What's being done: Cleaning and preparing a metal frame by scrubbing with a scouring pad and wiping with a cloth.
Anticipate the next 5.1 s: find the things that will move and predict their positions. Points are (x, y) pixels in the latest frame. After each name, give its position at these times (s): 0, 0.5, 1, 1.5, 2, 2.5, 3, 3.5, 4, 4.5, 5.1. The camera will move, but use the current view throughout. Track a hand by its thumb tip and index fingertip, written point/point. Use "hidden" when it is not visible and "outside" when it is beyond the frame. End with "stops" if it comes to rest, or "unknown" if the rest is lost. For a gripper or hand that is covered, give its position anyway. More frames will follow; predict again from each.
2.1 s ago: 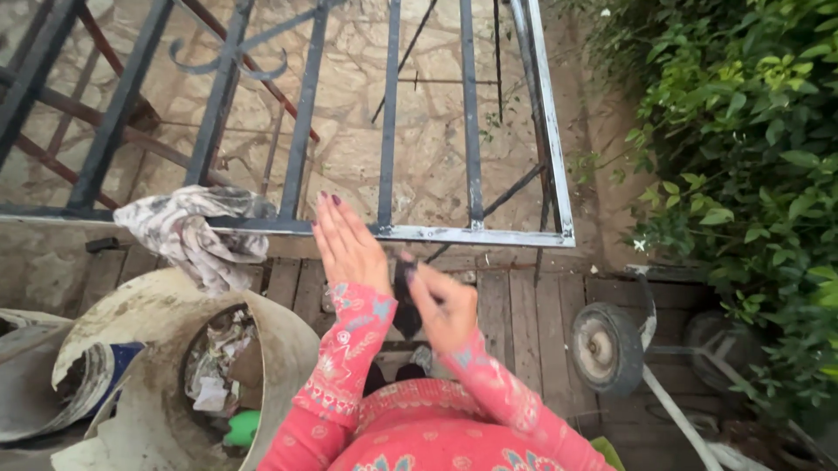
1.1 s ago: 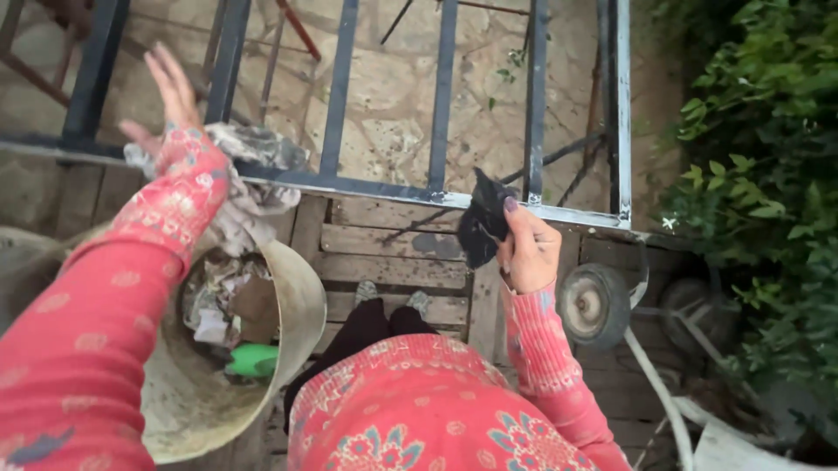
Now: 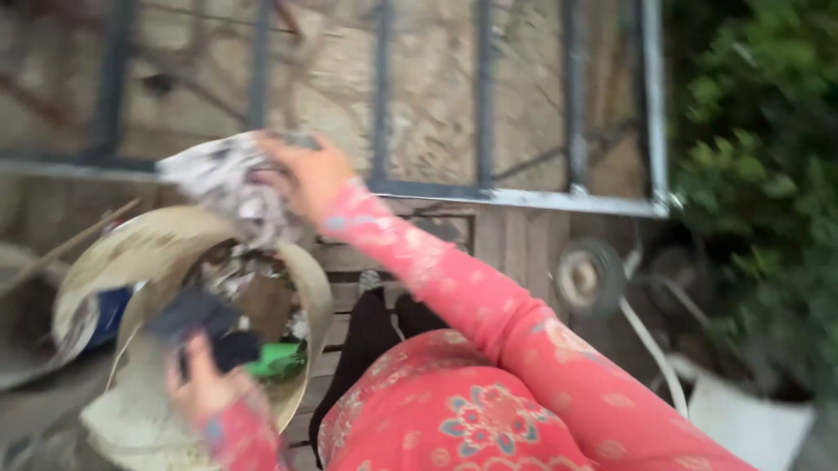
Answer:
stained white-grey cloth: (236, 183) (694, 257) (494, 192) (594, 187) (581, 179) (583, 181) (580, 185) (576, 178) (582, 180) (576, 181) (574, 191)
dark scouring pad: (203, 330) (264, 254) (328, 293) (383, 217) (440, 228) hidden hidden hidden hidden hidden hidden
left hand: (200, 335)/(190, 333) (269, 255)/(253, 233) (329, 287)/(308, 269) (393, 222)/(391, 200) (450, 225)/(438, 205) (447, 223)/(441, 204) (433, 221)/(425, 205) (412, 229)/(399, 212) (403, 214)/(391, 198) (395, 224)/(387, 198) (370, 219)/(354, 196)
right hand: (263, 184)/(262, 140) (758, 258)/(765, 237) (433, 217)/(418, 202) (542, 225)/(540, 196) (534, 218)/(532, 197) (535, 221)/(531, 199) (533, 226)/(527, 199) (528, 219)/(522, 191) (530, 216)/(524, 189) (529, 216)/(523, 187) (525, 227)/(522, 200)

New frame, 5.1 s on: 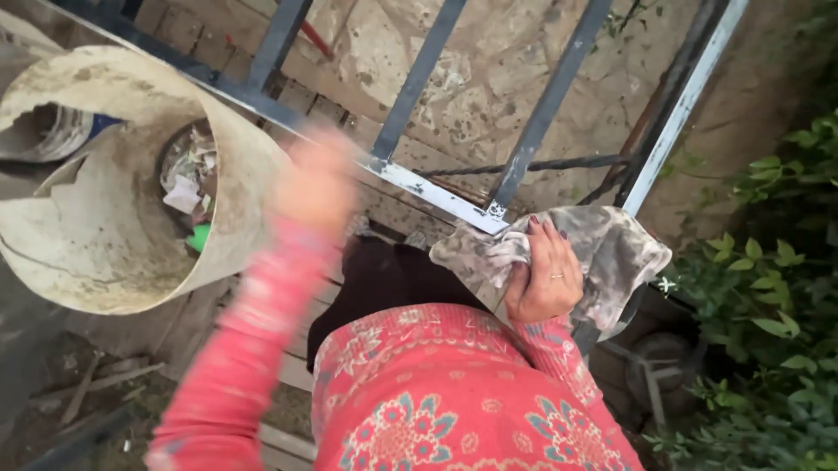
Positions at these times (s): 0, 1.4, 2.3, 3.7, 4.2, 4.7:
stained white-grey cloth: (584, 258) (584, 256) (582, 255) (586, 244) (597, 226) (581, 232)
dark scouring pad: hidden hidden hidden (432, 199) (391, 177) (350, 156)
left hand: (362, 173)/(354, 141) (384, 184)/(387, 163) (430, 205)/(433, 178) (434, 207)/(440, 182) (407, 180)/(403, 148) (397, 177)/(385, 154)
right hand: (515, 262)/(527, 231) (528, 264)/(541, 228) (527, 248)/(539, 215) (525, 234)/(536, 205) (527, 233)/(540, 201) (517, 233)/(525, 203)

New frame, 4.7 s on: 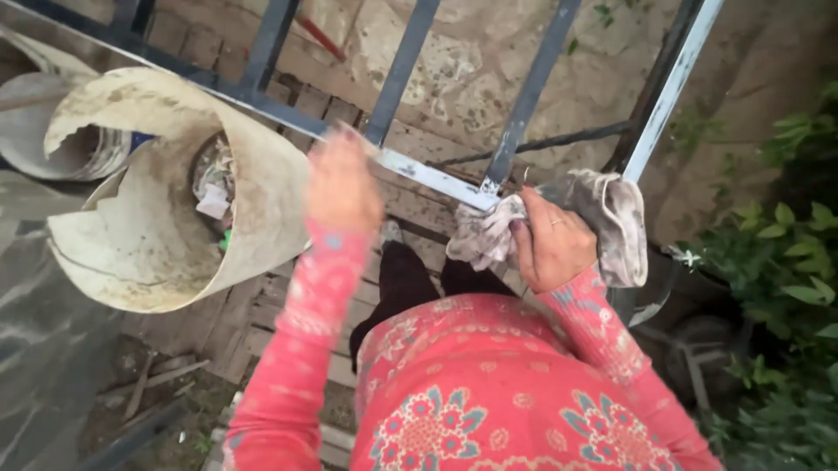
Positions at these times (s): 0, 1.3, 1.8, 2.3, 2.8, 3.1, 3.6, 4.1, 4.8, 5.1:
stained white-grey cloth: (576, 220) (572, 222) (572, 233) (570, 244) (567, 232) (570, 238) (570, 227) stops
dark scouring pad: (346, 152) hidden (416, 208) (377, 191) (339, 175) (339, 174) (338, 172) hidden hidden hidden
left hand: (393, 171)/(380, 149) (401, 210)/(398, 180) (402, 208)/(391, 181) (398, 191)/(369, 171) (373, 179)/(358, 173) (385, 180)/(365, 163) (370, 182)/(346, 159) (395, 183)/(380, 167) (394, 184)/(361, 161) (378, 178)/(362, 163)
right hand: (513, 223)/(520, 192) (508, 243)/(510, 211) (507, 247)/(508, 212) (509, 250)/(513, 218) (512, 249)/(515, 218) (512, 251)/(516, 220) (505, 240)/(509, 209) stops

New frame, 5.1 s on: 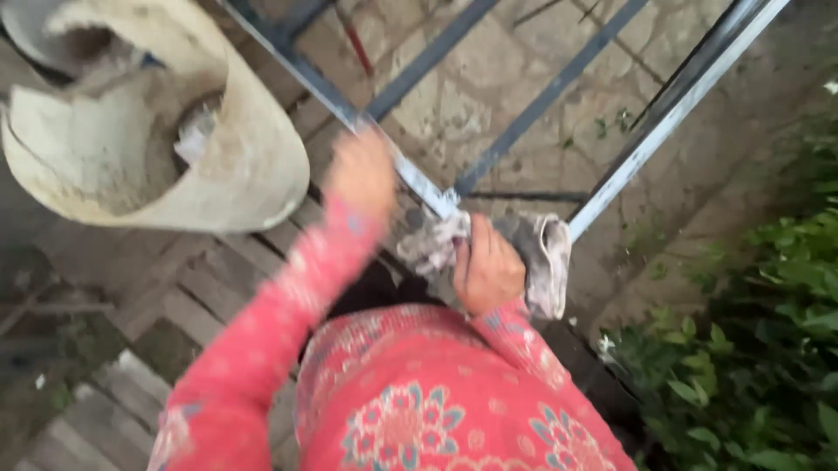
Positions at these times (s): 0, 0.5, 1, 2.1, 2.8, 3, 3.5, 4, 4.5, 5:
dark scouring pad: hidden hidden (334, 112) hidden hidden (389, 149) (358, 114) (327, 79) (368, 116) (407, 151)
left hand: (366, 141)/(358, 120) (376, 139)/(362, 118) (366, 135)/(358, 118) (373, 118)/(367, 103) (381, 137)/(379, 111) (379, 146)/(374, 122) (365, 110)/(357, 94) (353, 99)/(347, 71) (376, 124)/(374, 96) (403, 157)/(408, 131)
right hand: (461, 238)/(474, 212) (462, 236)/(475, 211) (467, 236)/(480, 211) (464, 231)/(481, 205) (473, 234)/(487, 212) (475, 240)/(489, 218) (480, 232)/(496, 212) (489, 234)/(501, 213) stops

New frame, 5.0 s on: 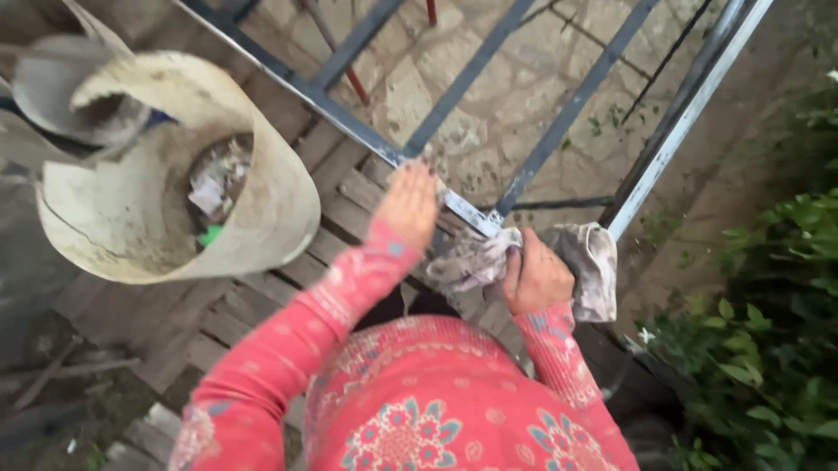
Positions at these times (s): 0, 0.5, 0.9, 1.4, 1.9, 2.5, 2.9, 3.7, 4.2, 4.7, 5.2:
stained white-grey cloth: (555, 258) (556, 263) (554, 257) (558, 256) (558, 247) (549, 247) (549, 250) (536, 262) (530, 269) (445, 238) (408, 143)
dark scouring pad: (419, 183) hidden hidden hidden (335, 132) (383, 174) (411, 199) (353, 155) (320, 129) (302, 104) (301, 94)
left hand: (416, 189)/(418, 164) (390, 162)/(392, 135) (412, 181)/(409, 160) (385, 169)/(382, 137) (355, 151)/(351, 131) (397, 190)/(395, 166) (415, 198)/(408, 175) (400, 183)/(393, 162) (343, 157)/(335, 119) (318, 118)/(313, 88) (317, 119)/(315, 88)
right hand: (512, 251)/(520, 228) (511, 252)/(520, 230) (507, 253)/(518, 231) (506, 256)/(516, 229) (496, 251)/(506, 224) (490, 255)/(501, 226) (496, 260)/(504, 230) (490, 266)/(503, 239) (490, 267)/(503, 243) (438, 277)/(463, 224) (351, 174)/(336, 132)

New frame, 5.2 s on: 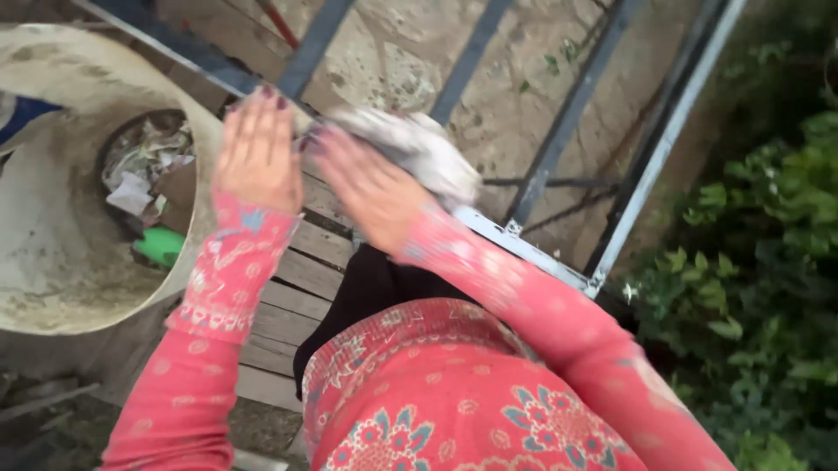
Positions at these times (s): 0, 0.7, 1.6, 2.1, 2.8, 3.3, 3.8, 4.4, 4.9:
stained white-grey cloth: (412, 154) (522, 238) (530, 252) (536, 254) (536, 248) (533, 242) (537, 251) (534, 244) (537, 244)
dark scouring pad: (271, 118) (394, 182) (363, 183) (346, 184) (432, 212) (428, 193) (436, 233) (416, 212) (475, 231)
left hand: (297, 144)/(286, 106) (388, 183)/(382, 155) (396, 185)/(384, 162) (378, 224)/(367, 184) (436, 219)/(432, 192) (457, 223)/(453, 190) (457, 247)/(454, 219) (440, 233)/(439, 202) (469, 235)/(473, 213)
right hand: (353, 201)/(328, 160) (501, 265)/(548, 218) (492, 279)/(542, 215) (506, 281)/(545, 224) (500, 275)/(542, 220) (503, 271)/(547, 217) (502, 272)/(546, 217) (500, 267)/(544, 214) (497, 267)/(540, 212)

